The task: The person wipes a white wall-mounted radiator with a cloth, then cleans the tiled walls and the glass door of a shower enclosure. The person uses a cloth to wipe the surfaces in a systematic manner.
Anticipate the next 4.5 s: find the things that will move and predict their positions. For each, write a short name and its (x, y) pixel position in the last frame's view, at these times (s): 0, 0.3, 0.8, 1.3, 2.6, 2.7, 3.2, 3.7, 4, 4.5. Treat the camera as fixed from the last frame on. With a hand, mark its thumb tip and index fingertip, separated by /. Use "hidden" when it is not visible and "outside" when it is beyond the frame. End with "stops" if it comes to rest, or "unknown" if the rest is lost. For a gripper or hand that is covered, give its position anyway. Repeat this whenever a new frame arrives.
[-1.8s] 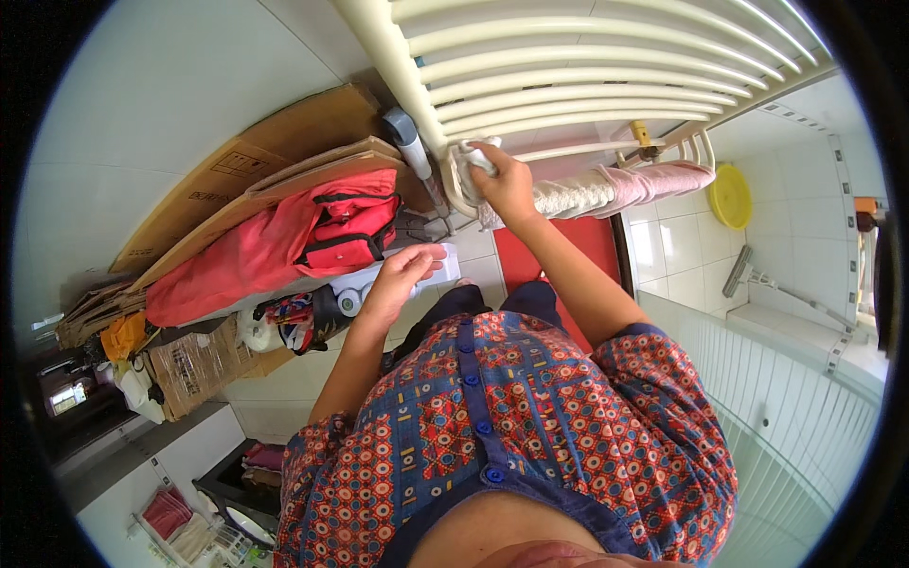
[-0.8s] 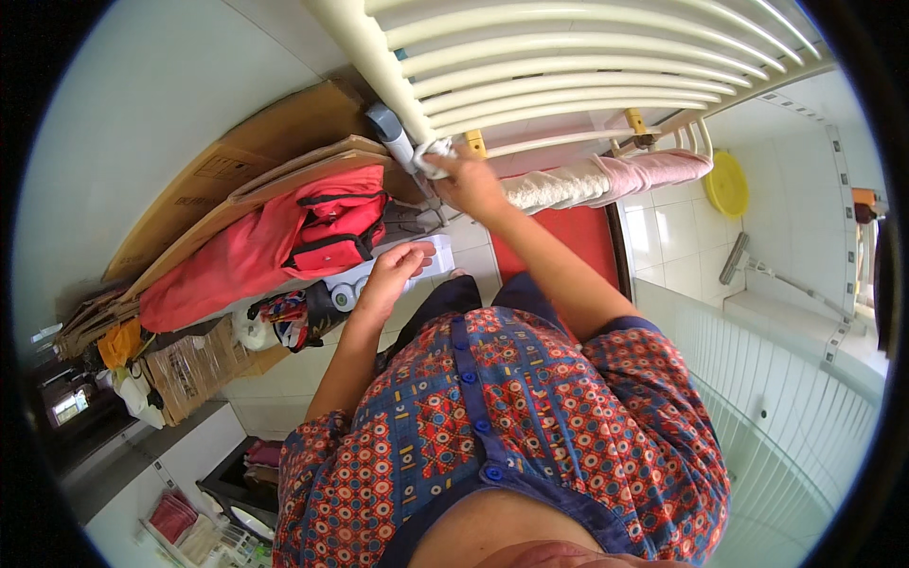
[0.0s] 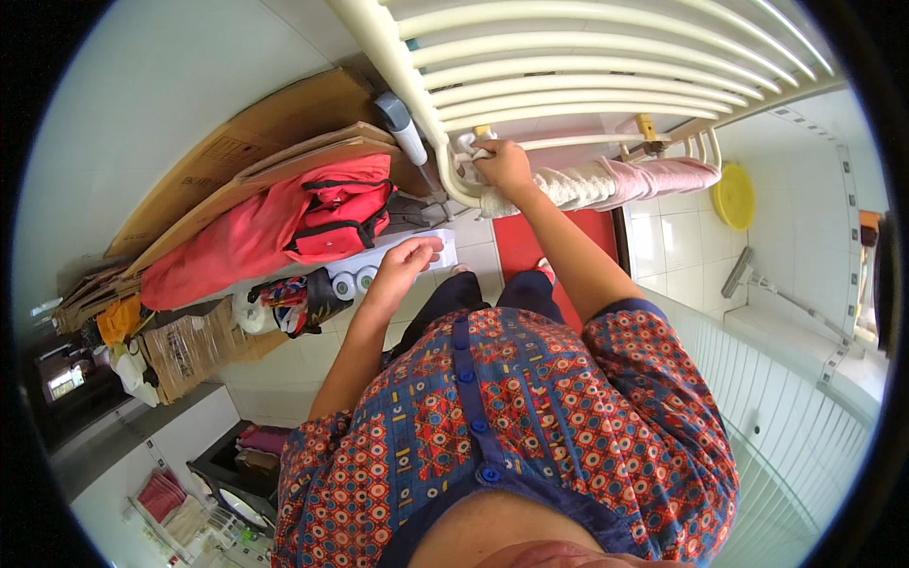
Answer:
white cleaning cloth: (469, 156) (441, 169) (664, 188) (711, 131) (701, 131) (675, 157) (601, 167) (646, 157) (710, 193) (678, 160)
pink towel: (659, 179) (659, 179) (658, 175) (620, 179) (522, 178) stops
cream towel: (571, 187) (571, 187) (539, 187) (522, 171) (479, 150) (483, 148) (473, 148) (475, 146) (480, 144) (473, 153)
left hand: (428, 248)/(438, 245) (418, 237)/(428, 234) (581, 208)/(600, 174) (524, 205)/(549, 182) (442, 219)/(467, 188) (442, 214)/(470, 188) (448, 208)/(467, 192) (448, 208)/(469, 188) (449, 206)/(469, 187) (438, 219)/(461, 192)
right hand: (475, 161)/(471, 145) (461, 213)/(450, 209) (655, 221)/(655, 197) (703, 143)/(710, 127) (700, 158)/(697, 132) (681, 165)/(675, 154) (611, 173)/(590, 161) (649, 158)/(644, 145) (722, 183)/(712, 175) (682, 155)/(676, 153)

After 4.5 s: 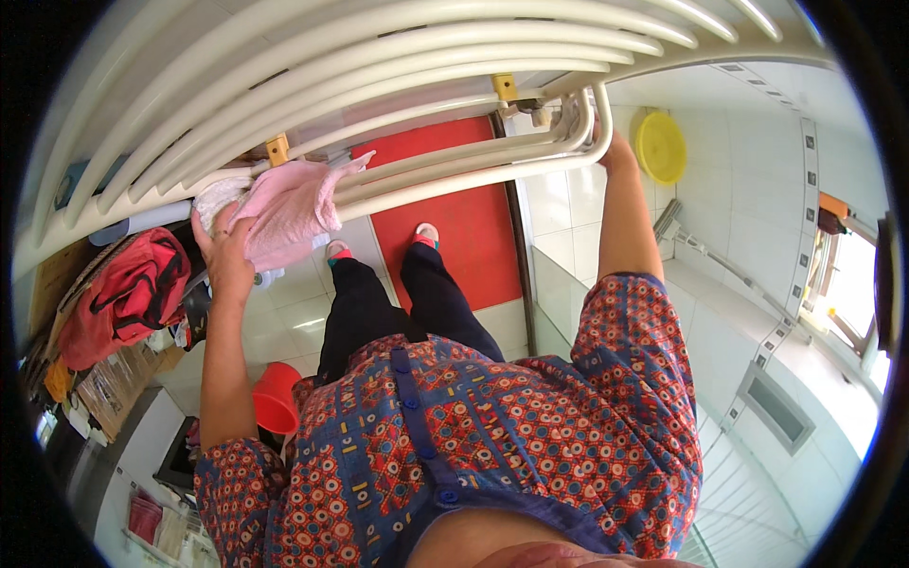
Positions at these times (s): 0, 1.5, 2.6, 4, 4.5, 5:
white cleaning cloth: (571, 121) (527, 148) (577, 130) (590, 127) (425, 192) (612, 155)
pink towel: (291, 210) (295, 206) (293, 203) (292, 213) (286, 219) (276, 225)
left hand: (233, 256)/(251, 220) (236, 253)/(252, 219) (236, 252)/(253, 219) (236, 249)/(251, 215) (240, 238)/(256, 210) (246, 239)/(259, 212)
right hand: (577, 115)/(570, 111) (555, 121)/(549, 118) (582, 96)/(575, 98) (582, 90)/(604, 97) (442, 157)/(444, 152) (570, 178)/(573, 156)

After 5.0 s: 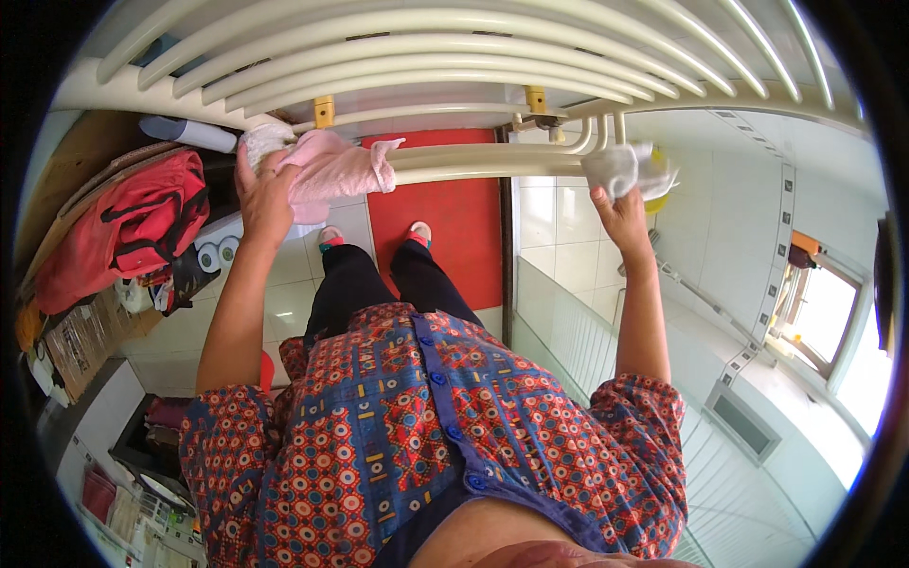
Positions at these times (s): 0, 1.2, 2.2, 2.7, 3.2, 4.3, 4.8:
white cleaning cloth: (625, 170) (532, 143) (471, 144) (641, 149) (326, 172) (264, 175) (280, 164)
pink towel: (338, 172) (329, 167) (404, 167) (574, 164) (557, 167) (599, 161) (599, 158)
cream towel: (266, 141) (263, 141) (285, 166) (466, 162) (448, 172) (495, 162) (497, 162)
left hand: (277, 192)/(297, 167) (294, 175)/(299, 167) (371, 176)/(377, 150) (606, 170)/(605, 164) (310, 158)/(317, 132) (253, 205)/(245, 185) (269, 162)/(262, 151)
right hand: (590, 183)/(593, 167) (532, 145)/(537, 147) (495, 135)/(494, 129) (697, 156)/(675, 148) (343, 219)/(329, 194) (519, 146)/(527, 149) (523, 146)/(532, 153)

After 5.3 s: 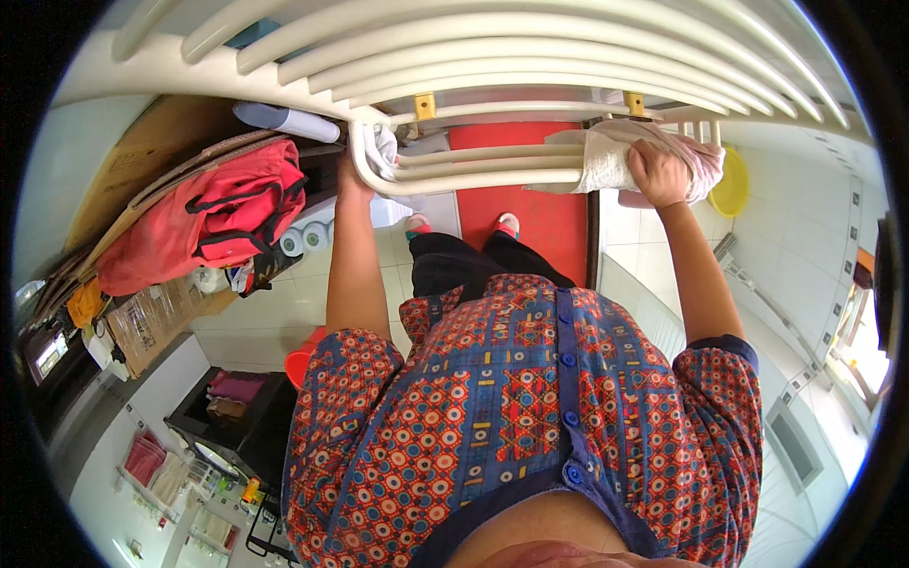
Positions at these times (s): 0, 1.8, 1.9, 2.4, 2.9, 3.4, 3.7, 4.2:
white cleaning cloth: (379, 148) (416, 171) (429, 175) (416, 180) (453, 173) (362, 136) (355, 155) (389, 184)
left hand: (360, 130)/(377, 126) (403, 167)/(409, 158) (415, 173)/(421, 164) (413, 196)/(413, 167) (449, 183)/(445, 160) (357, 133)/(343, 141) (340, 126)/(345, 138) (367, 191)/(385, 175)
right hand: (631, 150)/(636, 152) (633, 147)/(636, 149) (632, 146)/(635, 149) (630, 147)/(634, 153) (632, 149)/(636, 153) (629, 146)/(634, 153) (626, 148)/(631, 154) (508, 205)/(503, 172)

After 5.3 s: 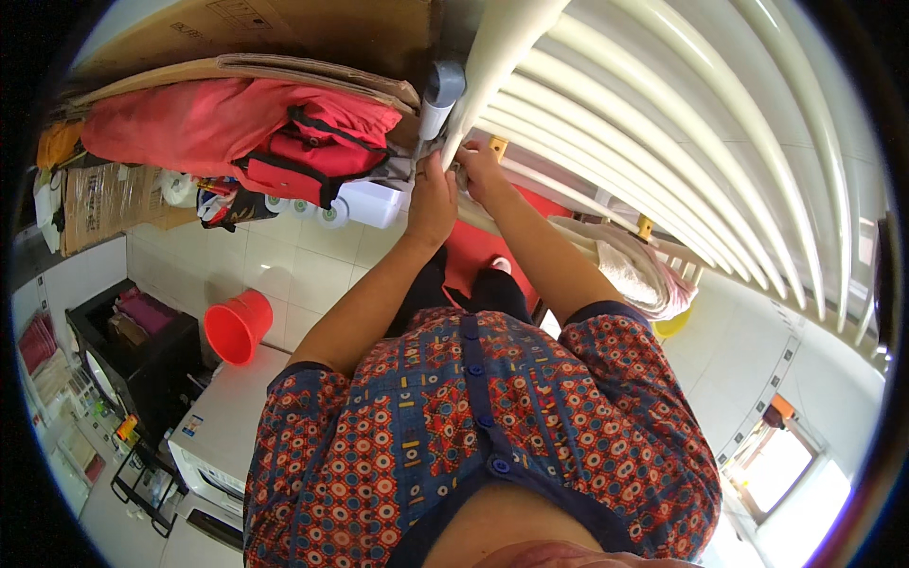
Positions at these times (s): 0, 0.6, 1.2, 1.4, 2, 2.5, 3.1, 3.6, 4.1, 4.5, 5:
white cleaning cloth: (459, 170) (483, 170) (468, 161) (507, 190) (475, 166) (468, 158) (508, 184) (489, 141) (473, 156) hidden hidden
left hand: (451, 173)/(439, 149) (448, 160)/(433, 148) (440, 158)/(425, 145) (435, 160)/(419, 150) (440, 159)/(424, 148) (448, 161)/(433, 146) (450, 200)/(448, 173) (509, 207)/(487, 208) (512, 204)/(495, 204) stops
right hand: (450, 145)/(450, 151) (480, 139)/(479, 127) (480, 158)/(475, 153) (502, 184)/(498, 179) (466, 124)/(468, 121) (474, 134)/(475, 130) (524, 177)/(528, 175) (503, 162)/(502, 143) (483, 153)/(480, 139) (477, 149)/(482, 146) (489, 154)/(486, 143)

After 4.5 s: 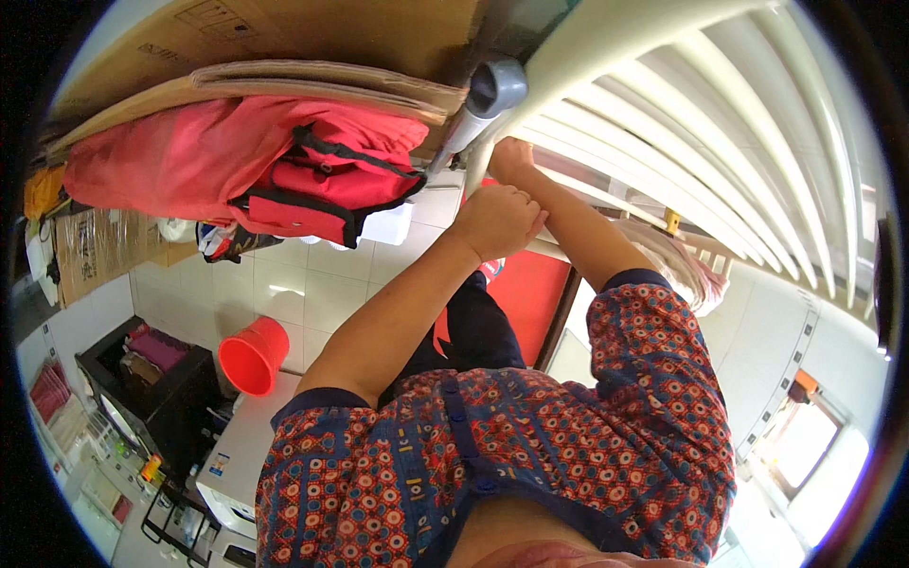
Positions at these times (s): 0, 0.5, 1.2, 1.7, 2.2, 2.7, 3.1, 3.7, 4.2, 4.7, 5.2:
white cleaning cloth: hidden hidden (533, 168) (539, 172) (535, 172) (530, 172) (506, 164) (559, 173) (559, 184) (534, 183) (515, 169)
right hand: (488, 154)/(493, 150) (501, 158)/(496, 146) (552, 166)/(550, 140) (549, 171)/(533, 151) (555, 175)/(533, 153) (546, 180)/(526, 158) (543, 179)/(521, 163) (566, 173)/(547, 149) (564, 180)/(562, 160) (557, 178)/(556, 158) (520, 165)/(529, 157)

